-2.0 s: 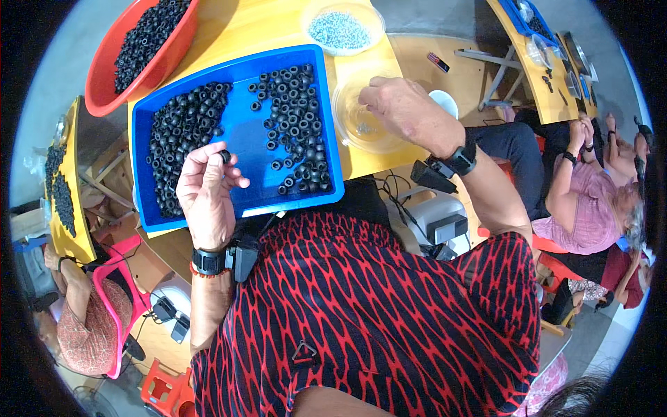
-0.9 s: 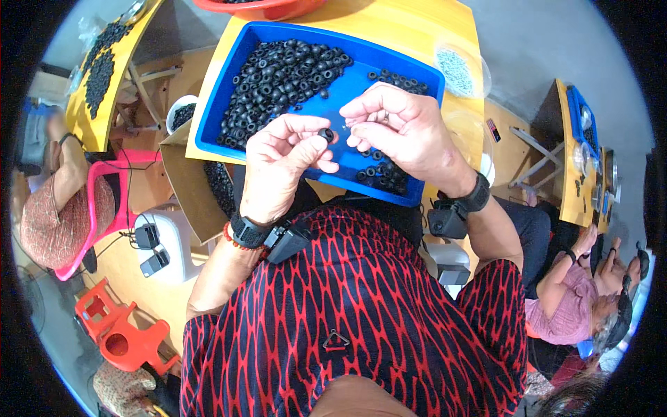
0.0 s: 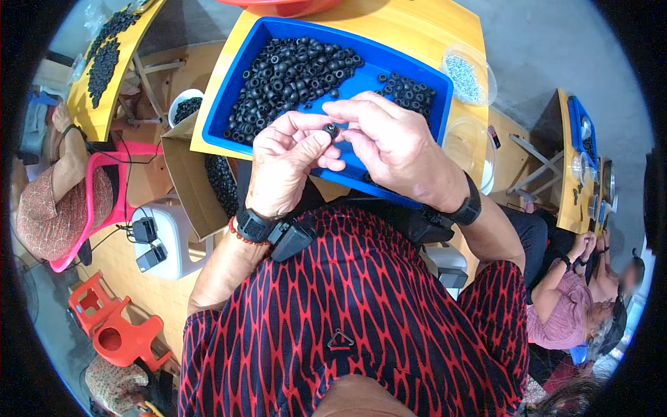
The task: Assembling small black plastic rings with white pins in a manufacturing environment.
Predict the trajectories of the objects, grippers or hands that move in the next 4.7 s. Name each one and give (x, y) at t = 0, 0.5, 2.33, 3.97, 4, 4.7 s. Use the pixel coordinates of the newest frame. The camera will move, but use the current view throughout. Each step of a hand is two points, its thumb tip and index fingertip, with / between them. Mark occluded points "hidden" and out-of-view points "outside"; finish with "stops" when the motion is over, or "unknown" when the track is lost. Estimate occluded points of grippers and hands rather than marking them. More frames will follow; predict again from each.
black plastic ring: (330, 130) (310, 112) (300, 116) (314, 129) stops
small black plastic insert: hidden hidden (332, 114) (317, 123) (316, 122) hidden
left hand: (323, 133)/(327, 120) (305, 114)/(307, 102) (294, 120)/(299, 108) (307, 127)/(313, 121) stops
right hand: (351, 134)/(334, 114) (335, 118)/(325, 109) (339, 120)/(327, 110) (328, 121)/(319, 119) stops

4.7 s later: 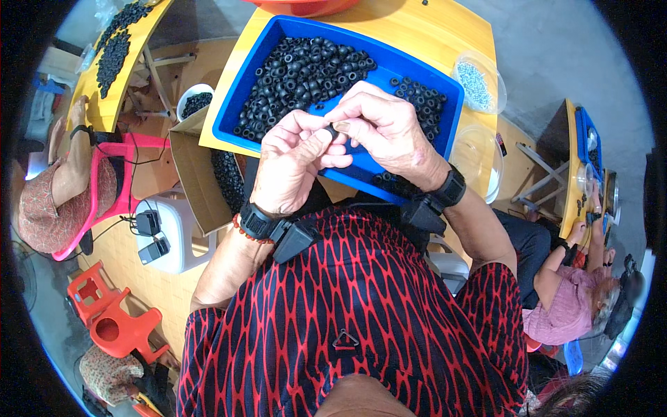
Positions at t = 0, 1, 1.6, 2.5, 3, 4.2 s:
black plastic ring: (329, 130) hidden (344, 131) hidden hidden hidden
left hand: (322, 130)/(328, 124) (330, 130)/(334, 129) (338, 134)/(341, 135) (178, 168)/(185, 167) (197, 172)/(199, 172) (340, 129)/(339, 118)
right hand: (345, 120)/(335, 122) (339, 151)/(353, 135) (345, 147)/(358, 137) (322, 146)/(319, 132) (318, 138)/(314, 132) (406, 165)/(405, 151)

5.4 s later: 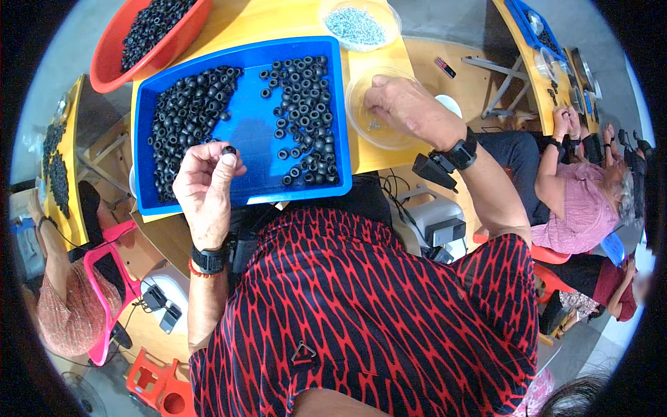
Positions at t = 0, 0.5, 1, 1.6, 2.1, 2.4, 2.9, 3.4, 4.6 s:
black plastic ring: (228, 152) (230, 152) (228, 153) (228, 152) (222, 153) (216, 158) (213, 162) (206, 162) (160, 164)
small white pin: hidden hidden hidden (369, 95) (289, 96) (237, 125) (210, 160) (206, 159) (159, 163)
left hand: (229, 155)/(224, 147) (230, 154)/(226, 148) (229, 156)/(225, 150) (230, 155)/(226, 147) (220, 158)/(221, 144) (212, 163)/(215, 148) (209, 169)/(210, 156) (201, 170)/(203, 157) (157, 172)/(155, 159)
right hand: (377, 107)/(376, 103) (377, 97)/(380, 94) (384, 97)/(379, 93) (377, 101)/(372, 92) (298, 94)/(290, 91) (249, 116)/(240, 115) (214, 153)/(210, 154) (219, 153)/(206, 156) (234, 143)/(223, 138)

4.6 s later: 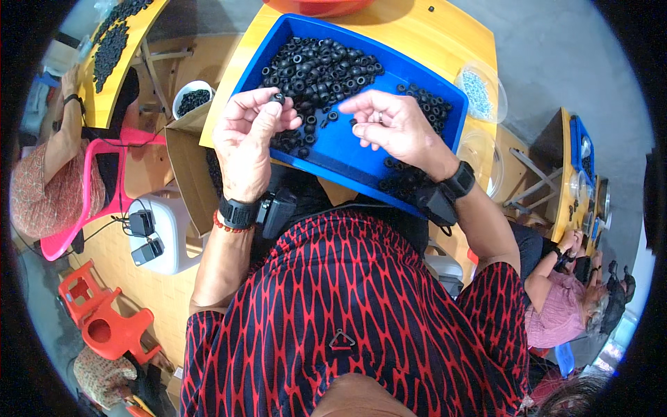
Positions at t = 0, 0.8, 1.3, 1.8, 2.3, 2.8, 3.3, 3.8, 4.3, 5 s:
black plastic ring: (278, 99) (351, 125) (351, 126) (350, 126) (353, 126) (352, 124) (351, 122) (361, 124) (351, 126) hidden
left hand: (273, 104)/(273, 91) (345, 127)/(349, 118) (349, 129)/(351, 119) (351, 130)/(350, 123) (350, 129)/(351, 123) (351, 125)/(351, 123) (344, 124)/(346, 124) (352, 122)/(354, 123) (351, 132)/(348, 133) (181, 140)/(184, 137)
right hand: (357, 128)/(346, 116) (374, 121)/(364, 113) (374, 122)/(368, 118) (365, 125)/(358, 120) (368, 129)/(354, 120) (370, 142)/(354, 123) (362, 138)/(358, 100) (361, 138)/(371, 126) (355, 142)/(363, 128) (356, 118)/(351, 109)

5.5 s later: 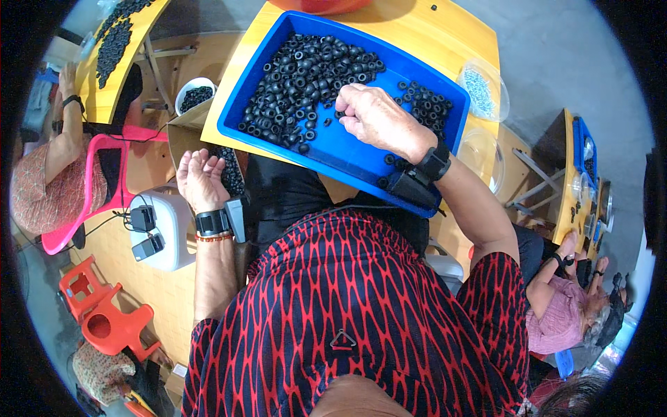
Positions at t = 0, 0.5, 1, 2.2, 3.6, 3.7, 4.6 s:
black plastic ring: (340, 114) (330, 134) (360, 123) (346, 124) (350, 123) (354, 124) (350, 132)
small white pin: hidden hidden hidden hidden (465, 148) (460, 146) (363, 124)
left hand: (192, 154)/(190, 152) (318, 136)/(320, 124) (359, 123)/(355, 116) (347, 125)/(342, 119) (348, 122)/(349, 113) (350, 124)/(352, 113) (344, 135)/(346, 122)
right hand: (345, 117)/(344, 107) (340, 143)/(344, 130) (488, 155)/(489, 149) (492, 167)/(492, 154) (472, 152)/(466, 137) (466, 149)/(460, 134) (372, 126)/(371, 116)

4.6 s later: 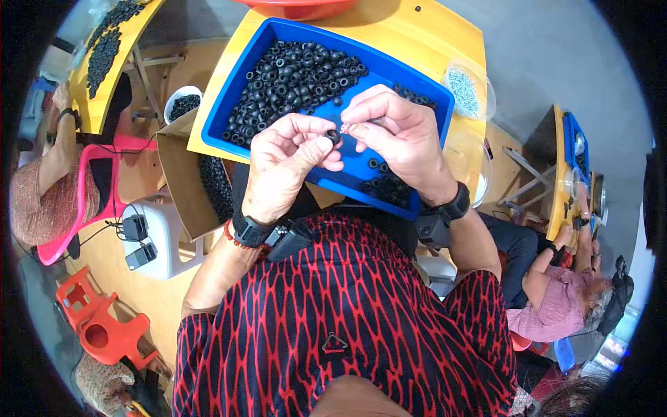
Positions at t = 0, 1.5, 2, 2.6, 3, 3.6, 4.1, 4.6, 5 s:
black plastic ring: (332, 137) (248, 104) (313, 123) (330, 127) (329, 127) (330, 130) (329, 127) stops
small white pin: (345, 128) (247, 102) (313, 119) hidden hidden hidden hidden hidden hidden
left hand: (326, 140)/(329, 126) (247, 107)/(243, 98) (310, 127)/(313, 114) (324, 132)/(327, 119) (326, 130)/(326, 120) (329, 130)/(329, 124) (324, 126)/(327, 120) stops
right hand: (354, 130)/(352, 120) (323, 132)/(317, 126) (343, 120)/(338, 112) (345, 118)/(339, 113) (346, 119)/(335, 116) (348, 125)/(332, 120) (348, 123)/(330, 118) (344, 125)/(334, 118) (347, 132)/(335, 108)

